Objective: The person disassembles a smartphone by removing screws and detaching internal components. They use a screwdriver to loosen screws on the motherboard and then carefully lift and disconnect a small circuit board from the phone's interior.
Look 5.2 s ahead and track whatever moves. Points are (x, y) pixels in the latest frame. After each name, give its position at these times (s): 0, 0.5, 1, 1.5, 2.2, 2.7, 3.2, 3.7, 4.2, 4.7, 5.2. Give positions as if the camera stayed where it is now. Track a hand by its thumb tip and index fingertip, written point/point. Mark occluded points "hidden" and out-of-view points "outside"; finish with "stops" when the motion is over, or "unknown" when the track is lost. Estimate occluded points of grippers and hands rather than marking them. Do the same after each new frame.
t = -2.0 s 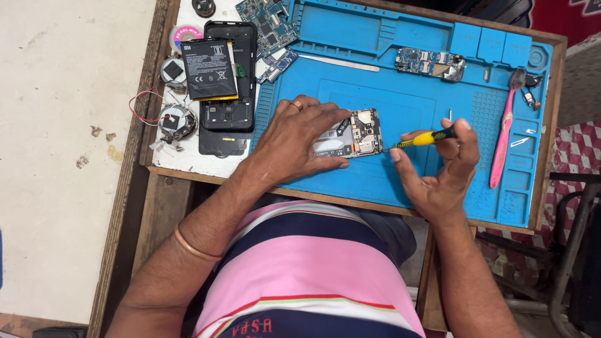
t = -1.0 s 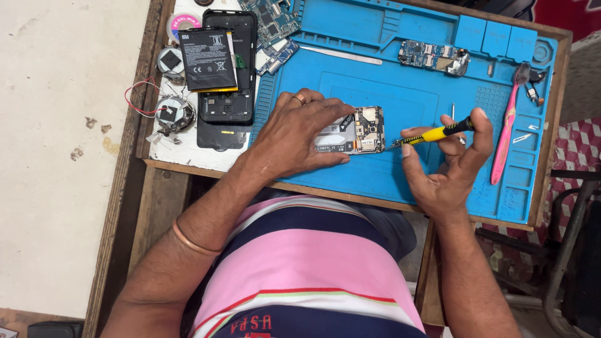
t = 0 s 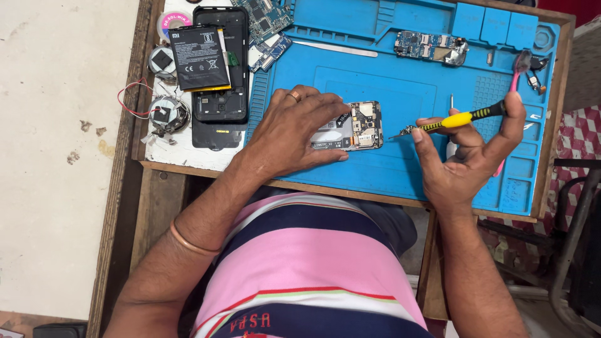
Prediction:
yellow and black screwdriver: (454, 120) (453, 118) (455, 118) (459, 119) (448, 121) (432, 125) (423, 125) (408, 126) (416, 121) stops
opened smartphone with exposed motherboard: (333, 128) (335, 147) (332, 146) (332, 146) (336, 149) (333, 155) stops
left hand: (346, 164)/(345, 111) (358, 161)/(359, 129) (385, 148)/(381, 142) (384, 127)/(382, 120) (360, 181)/(355, 122) (352, 193)/(356, 134) (352, 193)/(356, 134) (354, 189)/(356, 132) (354, 191)/(344, 131) stops
right hand: (419, 135)/(506, 106) (427, 129)/(503, 102) (428, 134)/(503, 107) (432, 137)/(506, 111) (423, 131)/(494, 112) (411, 138)/(474, 114) (404, 135)/(460, 107) (391, 133)/(434, 101) (394, 135)/(450, 100) stops

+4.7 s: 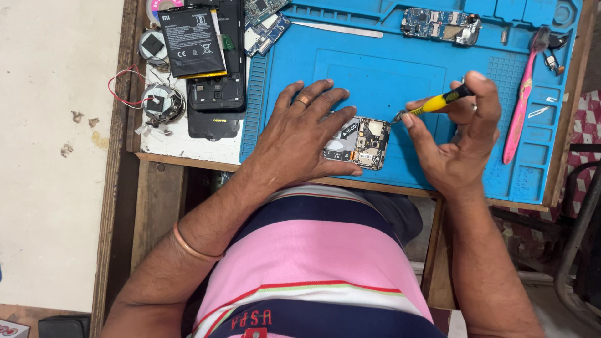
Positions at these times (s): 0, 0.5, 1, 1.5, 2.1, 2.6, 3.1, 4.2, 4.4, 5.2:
yellow and black screwdriver: (434, 103) (432, 105) (436, 105) (435, 106) (430, 110) (431, 110) (452, 105) (464, 99) (467, 97) (476, 97)
left hand: (360, 179)/(350, 112) (360, 179)/(350, 112) (361, 178)/(349, 113) (359, 178)/(350, 112) (359, 179)/(349, 112) (359, 180)/(349, 113) (360, 179)/(349, 112) (386, 133)/(384, 110) (394, 124)/(389, 114) (388, 115)/(380, 103)
right hand: (409, 116)/(471, 79) (409, 119)/(473, 79) (403, 118)/(476, 79) (406, 116)/(471, 82) (403, 120)/(467, 87) (409, 125)/(468, 91) (425, 121)/(504, 92) (431, 119)/(512, 92) (432, 121)/(518, 91) (439, 120)/(531, 96)

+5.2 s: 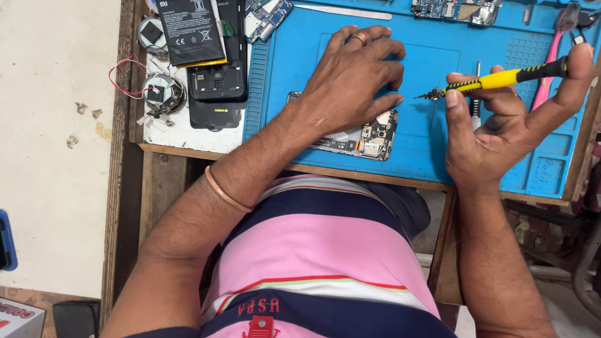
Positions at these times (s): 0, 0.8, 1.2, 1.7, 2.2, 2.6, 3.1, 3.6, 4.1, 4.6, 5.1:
yellow and black screwdriver: (495, 81) (443, 111) (425, 126) (422, 129) (426, 125) (426, 125) (431, 122) (427, 124) (459, 114) (440, 120) (443, 118)
left hand: (398, 102)/(389, 89) (347, 171)/(350, 103) stops
right hand: (453, 107)/(558, 79) (422, 129)/(501, 87) (411, 139)/(471, 103) (407, 140)/(460, 103) (406, 135)/(471, 96) (407, 134)/(463, 90) (409, 131)/(474, 94) (404, 135)/(473, 95) (435, 125)/(517, 94) (423, 131)/(490, 98) (424, 128)/(496, 95)

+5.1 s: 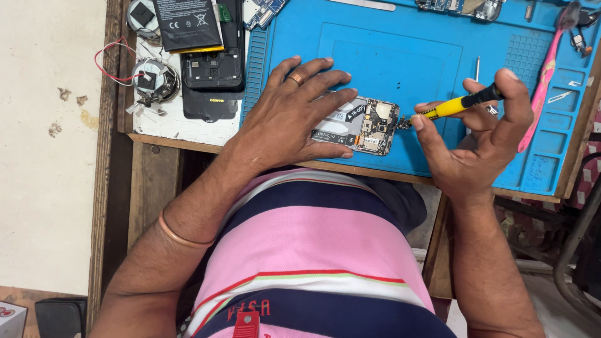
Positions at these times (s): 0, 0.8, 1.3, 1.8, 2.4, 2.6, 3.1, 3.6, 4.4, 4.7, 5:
yellow and black screwdriver: (449, 107) (451, 109) (472, 107) (460, 79) (423, 84) stops
opened smartphone with exposed motherboard: (345, 121) (345, 121) (339, 122) (339, 122) (339, 125) (340, 126) (341, 125) (347, 115) (357, 122) stops
left hand: (349, 163)/(351, 96) (351, 163)/(352, 95) (394, 135)/(387, 128) (393, 92)/(389, 84) (355, 163)/(357, 97) (360, 160)/(357, 96) (362, 159)/(355, 90) (369, 146)/(358, 76) (380, 133)/(396, 81) (380, 138)/(398, 85) (374, 138)/(382, 81)
right hand: (423, 120)/(498, 86) (427, 121)/(501, 91) (441, 120)/(515, 100) (439, 104)/(437, 95) (381, 152)/(397, 136) (382, 148)/(394, 139) (384, 139)/(395, 136) (393, 127)/(401, 123) (401, 117)/(416, 111) (417, 114)/(419, 110) (419, 112)/(415, 106)

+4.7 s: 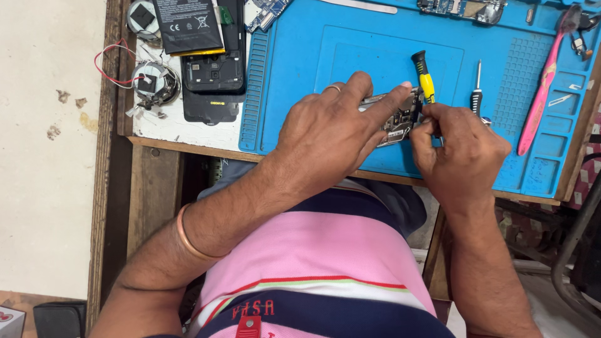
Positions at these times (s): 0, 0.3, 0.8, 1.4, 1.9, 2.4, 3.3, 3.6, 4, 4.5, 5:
opened smartphone with exposed motherboard: (364, 125) (363, 124) (361, 125) (356, 124) (363, 119) (374, 133) (378, 139) (376, 134) (361, 135) (362, 135) (358, 119)
left hand: (387, 141)/(408, 86) (381, 141)/(391, 82) (381, 142)/(400, 87) (376, 140)/(393, 88) (379, 133)/(390, 81) (392, 145)/(406, 106) (400, 145)/(429, 105) (396, 144)/(424, 89) (377, 139)/(403, 92) (383, 148)/(402, 89) (385, 124)/(377, 70)
right hand: (426, 116)/(429, 111) (428, 114)/(425, 107) (409, 120)/(421, 109) (402, 127)/(415, 104) (408, 119)/(422, 105) (431, 127)/(449, 124) (429, 133)/(452, 135) (432, 122)/(450, 108) (419, 114)/(429, 104) (421, 115)/(427, 103) (412, 124)/(426, 100)

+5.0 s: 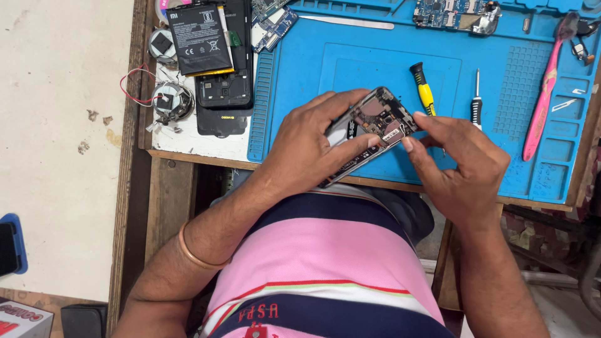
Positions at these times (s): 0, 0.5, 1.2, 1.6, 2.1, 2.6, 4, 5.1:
opened smartphone with exposed motherboard: (355, 138) (363, 153) (374, 173) (375, 180) (348, 151) (347, 154) (347, 161) (351, 165)
left hand: (378, 142)/(370, 94) (377, 160)/(378, 131) (377, 191)/(383, 162) (377, 195)/(386, 168) (372, 142)/(385, 75) (367, 149)/(384, 88) (372, 142)/(383, 95) (377, 149)/(384, 101)
right hand: (408, 141)/(418, 119) (412, 138)/(420, 133) (421, 167)/(438, 164) (419, 172)/(438, 172) (417, 141)/(419, 121) (413, 145)/(415, 132) (401, 139)/(406, 132) (401, 138)/(409, 128)

